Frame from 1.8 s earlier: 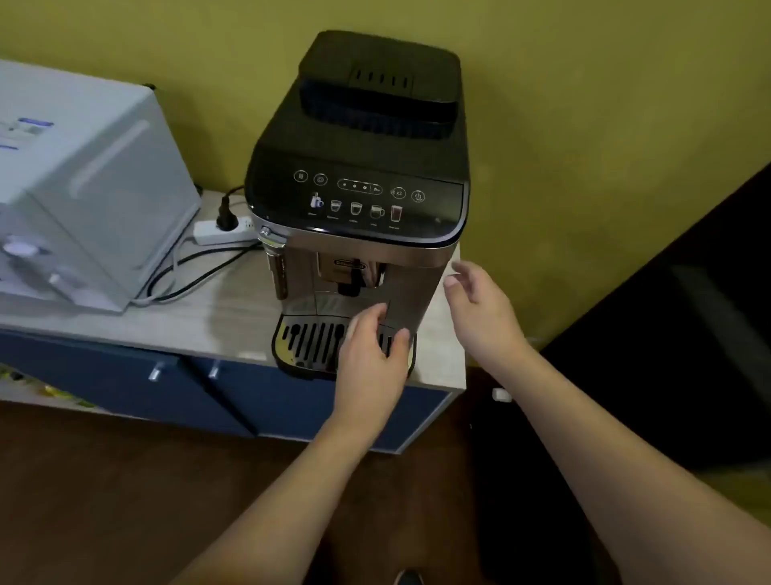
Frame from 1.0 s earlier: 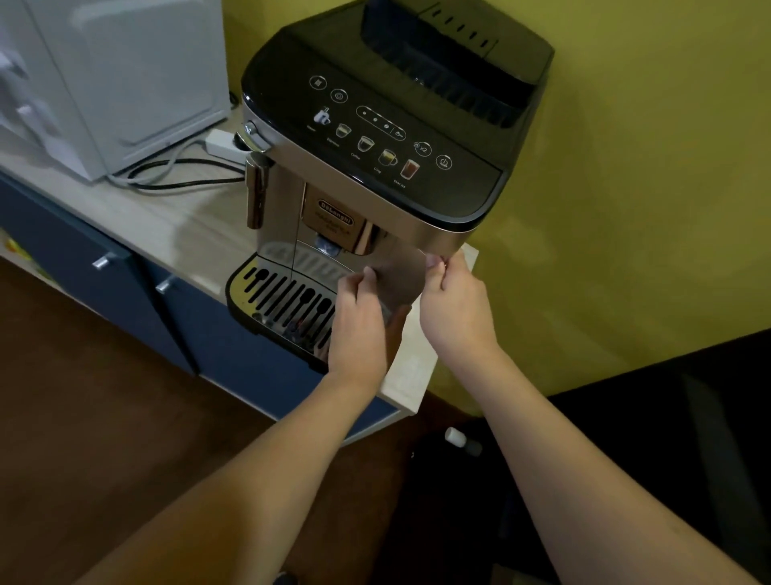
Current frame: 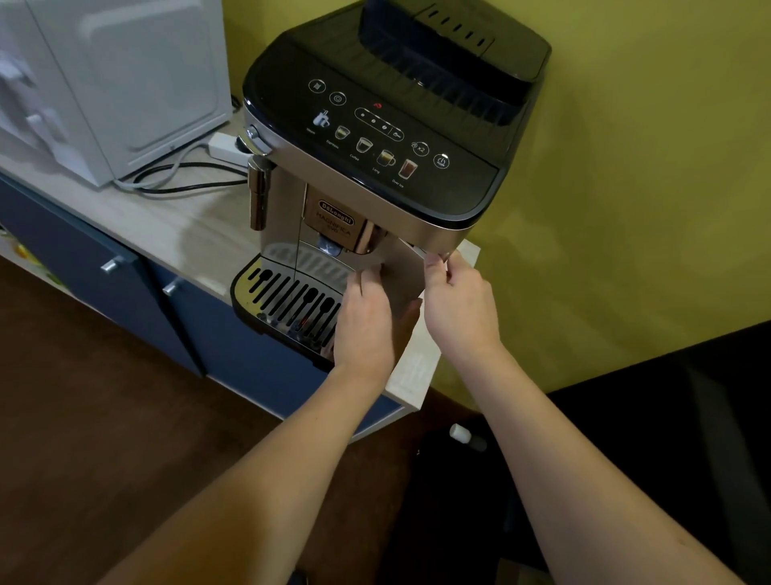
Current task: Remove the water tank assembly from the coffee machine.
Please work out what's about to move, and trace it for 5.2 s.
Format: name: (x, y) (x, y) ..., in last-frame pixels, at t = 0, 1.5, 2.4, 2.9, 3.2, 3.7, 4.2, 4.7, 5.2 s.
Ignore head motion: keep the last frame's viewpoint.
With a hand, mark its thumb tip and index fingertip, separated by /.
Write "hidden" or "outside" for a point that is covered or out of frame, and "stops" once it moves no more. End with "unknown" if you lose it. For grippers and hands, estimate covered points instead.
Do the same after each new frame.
clear water tank with silver front: (406, 289) (393, 311) (379, 333) (357, 382) (368, 417) (505, 339) (468, 286) (470, 284) (507, 256)
narrow clear plastic tank lid: hidden (405, 279) (393, 299) (374, 345) (393, 389) (532, 305) (489, 256) (493, 254) (525, 237)
left hand: (408, 305)/(379, 268) (403, 345)/(365, 309) (387, 392)/(353, 343) (349, 477)/(317, 414) (358, 574)/(326, 489) (513, 435)/(469, 371) (479, 339)/(443, 297) (484, 341)/(442, 292) (520, 284)/(516, 262)
right hand: (436, 251)/(428, 260) (418, 290)/(418, 302) (406, 309)/(398, 310) (373, 360)/(371, 370) (382, 413)/(384, 434) (513, 330)/(509, 354) (480, 287)/(481, 293) (481, 282)/(487, 287) (534, 275)/(532, 258)

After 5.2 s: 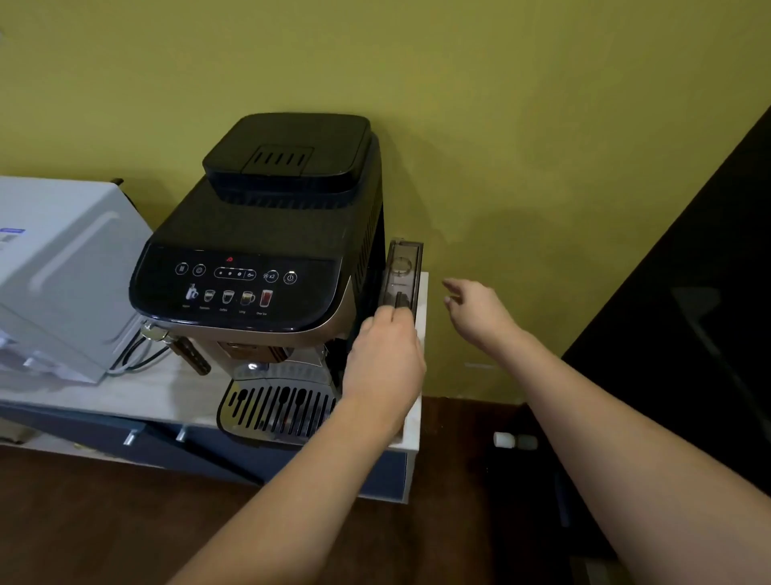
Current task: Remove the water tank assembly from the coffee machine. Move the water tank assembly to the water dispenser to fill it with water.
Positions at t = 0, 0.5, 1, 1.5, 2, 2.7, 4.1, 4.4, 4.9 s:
clear water tank with silver front: (401, 304) (391, 373) (391, 373) (391, 373) (391, 373) (391, 373) (400, 339) (407, 365) (366, 532)
narrow clear plastic tank lid: (401, 287) (400, 271) (390, 94) outside (152, 337) (167, 352) (161, 373) stops
left hand: (413, 327)/(407, 307) (394, 297)/(397, 292) (362, 137)/(361, 143) outside (103, 362)/(106, 364) (152, 367)/(160, 369) (406, 391)/(361, 345) (389, 435)/(356, 363) outside/(303, 496)
right hand: (447, 297)/(444, 281) (423, 295)/(403, 265) (425, 101)/(417, 79) (17, 89)/outside (142, 359)/(149, 328) (170, 412)/(175, 370) (419, 334)/(373, 312) (425, 384)/(389, 333) (365, 576)/(385, 453)

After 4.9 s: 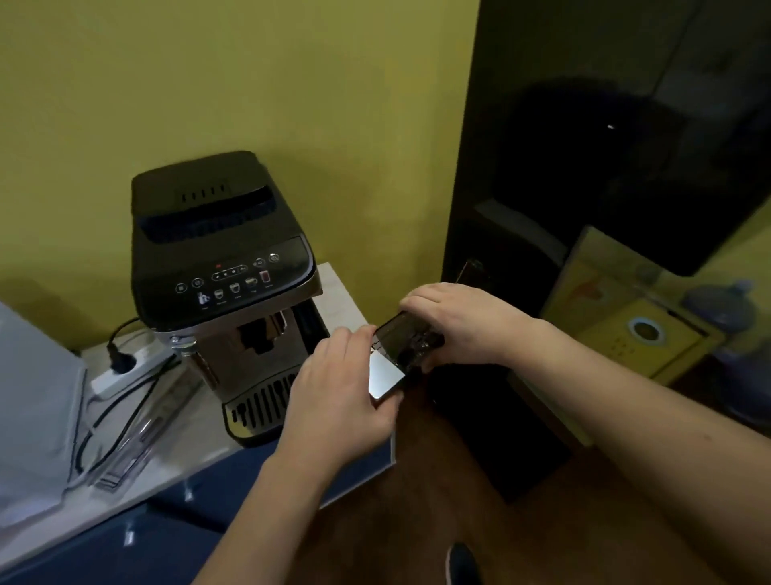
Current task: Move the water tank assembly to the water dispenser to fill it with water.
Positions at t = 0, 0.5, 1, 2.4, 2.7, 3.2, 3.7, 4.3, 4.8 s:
clear water tank with silver front: (412, 341) (617, 398) (745, 366) (695, 355) (694, 348) (714, 346) outside outside outside
left hand: (407, 389)/(380, 320) (642, 448)/(600, 360) (769, 409)/(717, 336) (748, 340)/(717, 312) (736, 336)/(717, 313) (754, 331)/(730, 307) outside/(761, 266) outside/(768, 242) outside/(765, 231)
right hand: (422, 364)/(398, 303) (614, 425)/(588, 354) (731, 393)/(704, 325) (676, 386)/(661, 357) (683, 389)/(655, 343) (700, 369)/(680, 335) outside/(768, 278) outside outside

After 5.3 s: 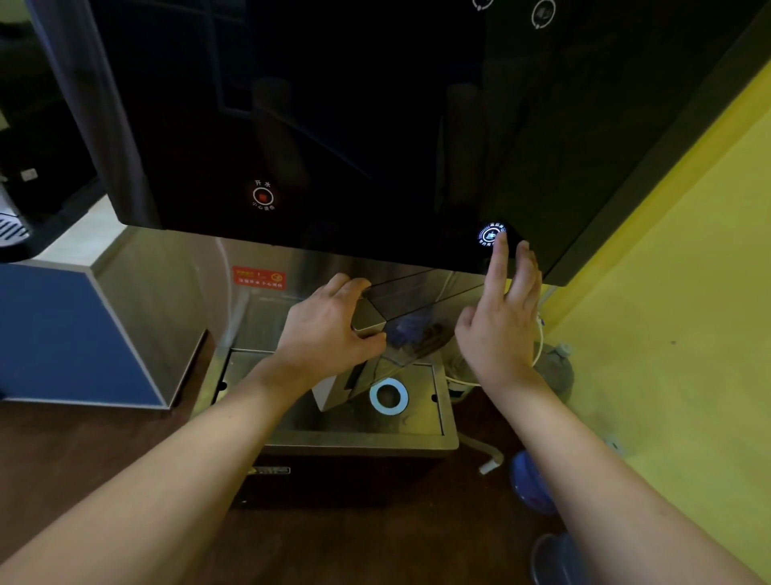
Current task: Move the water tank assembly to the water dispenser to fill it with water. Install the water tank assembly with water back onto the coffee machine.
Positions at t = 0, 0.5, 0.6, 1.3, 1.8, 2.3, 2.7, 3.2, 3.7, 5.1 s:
clear water tank with silver front: (406, 330) (406, 331) (406, 331) (407, 331) (405, 330) (398, 345) (317, 373) outside outside (71, 168)
left hand: (386, 330)/(367, 272) (386, 331)/(367, 274) (386, 331)/(367, 274) (387, 333)/(368, 277) (385, 334)/(367, 279) (378, 360)/(362, 299) (268, 392)/(264, 316) outside outside (43, 181)/(13, 148)
right hand: (475, 304)/(504, 239) (477, 306)/(507, 240) (477, 308)/(505, 241) (476, 307)/(504, 242) (472, 304)/(502, 242) (420, 350)/(419, 279) (330, 375)/(326, 305) outside/(8, 297) outside (89, 150)/(45, 129)

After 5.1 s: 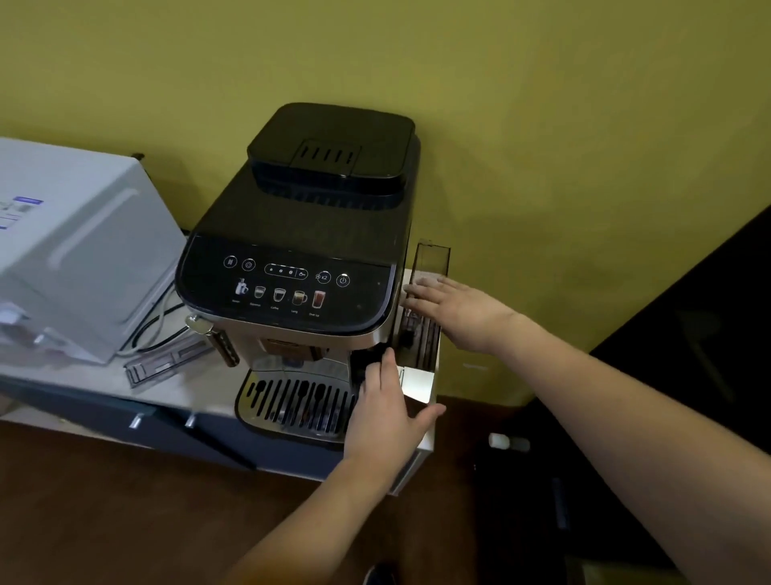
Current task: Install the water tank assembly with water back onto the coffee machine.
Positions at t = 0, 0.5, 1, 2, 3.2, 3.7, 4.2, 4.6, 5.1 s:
clear water tank with silver front: (418, 332) (447, 309) (447, 309) (447, 309) (447, 309) (447, 309) (447, 309) (447, 309) (449, 315)
narrow clear plastic tank lid: (171, 357) (171, 357) (193, 340) outside (438, 287) (432, 284) (431, 291) stops
left hand: (444, 400)/(389, 338) (230, 406)/(234, 376) (149, 377)/(148, 351) (63, 227)/(53, 199) (452, 333)/(417, 311) (430, 342)/(409, 322) (426, 347)/(418, 340) (423, 345)/(416, 337) (433, 360)/(407, 313)
right hand: (453, 318)/(402, 292) (282, 441)/(260, 418) (164, 381)/(164, 374) (3, 182)/(27, 174) (447, 296)/(454, 317) (446, 303)/(453, 317) (448, 312)/(452, 319) (443, 311)/(450, 317) (444, 307)/(447, 325)

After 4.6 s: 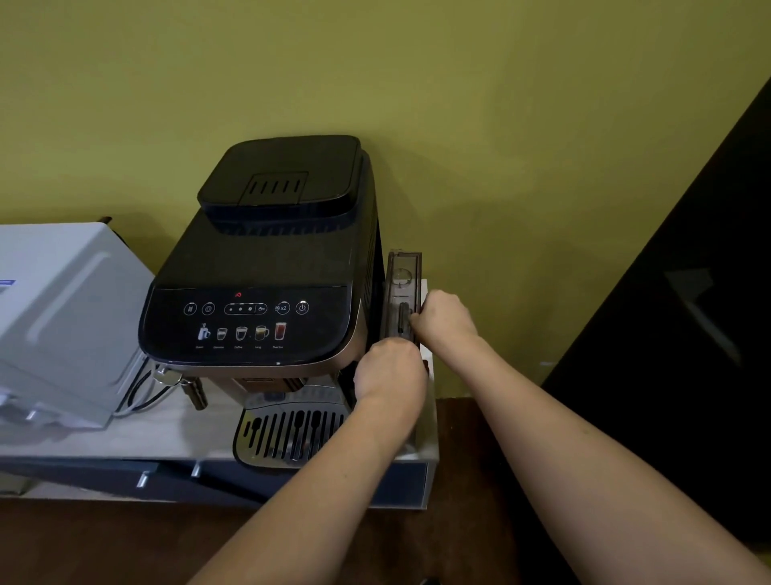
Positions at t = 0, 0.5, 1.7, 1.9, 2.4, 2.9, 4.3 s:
clear water tank with silver front: (402, 326) (406, 325) outside outside outside outside (290, 566)
narrow clear plastic tank lid: (402, 300) (407, 302) (308, 529) (318, 507) (328, 453) (334, 430) (336, 409)
left hand: (404, 356)/(397, 349) (416, 369)/(383, 326) outside outside/(282, 558) (351, 550)/(308, 503) (356, 499)/(309, 452) (358, 460)/(318, 430)
right hand: (420, 317)/(425, 323) (421, 314)/(427, 331) (330, 533)/outside (342, 500)/(348, 552) (344, 431)/(355, 476) (353, 414)/(346, 440) (356, 386)/(341, 407)

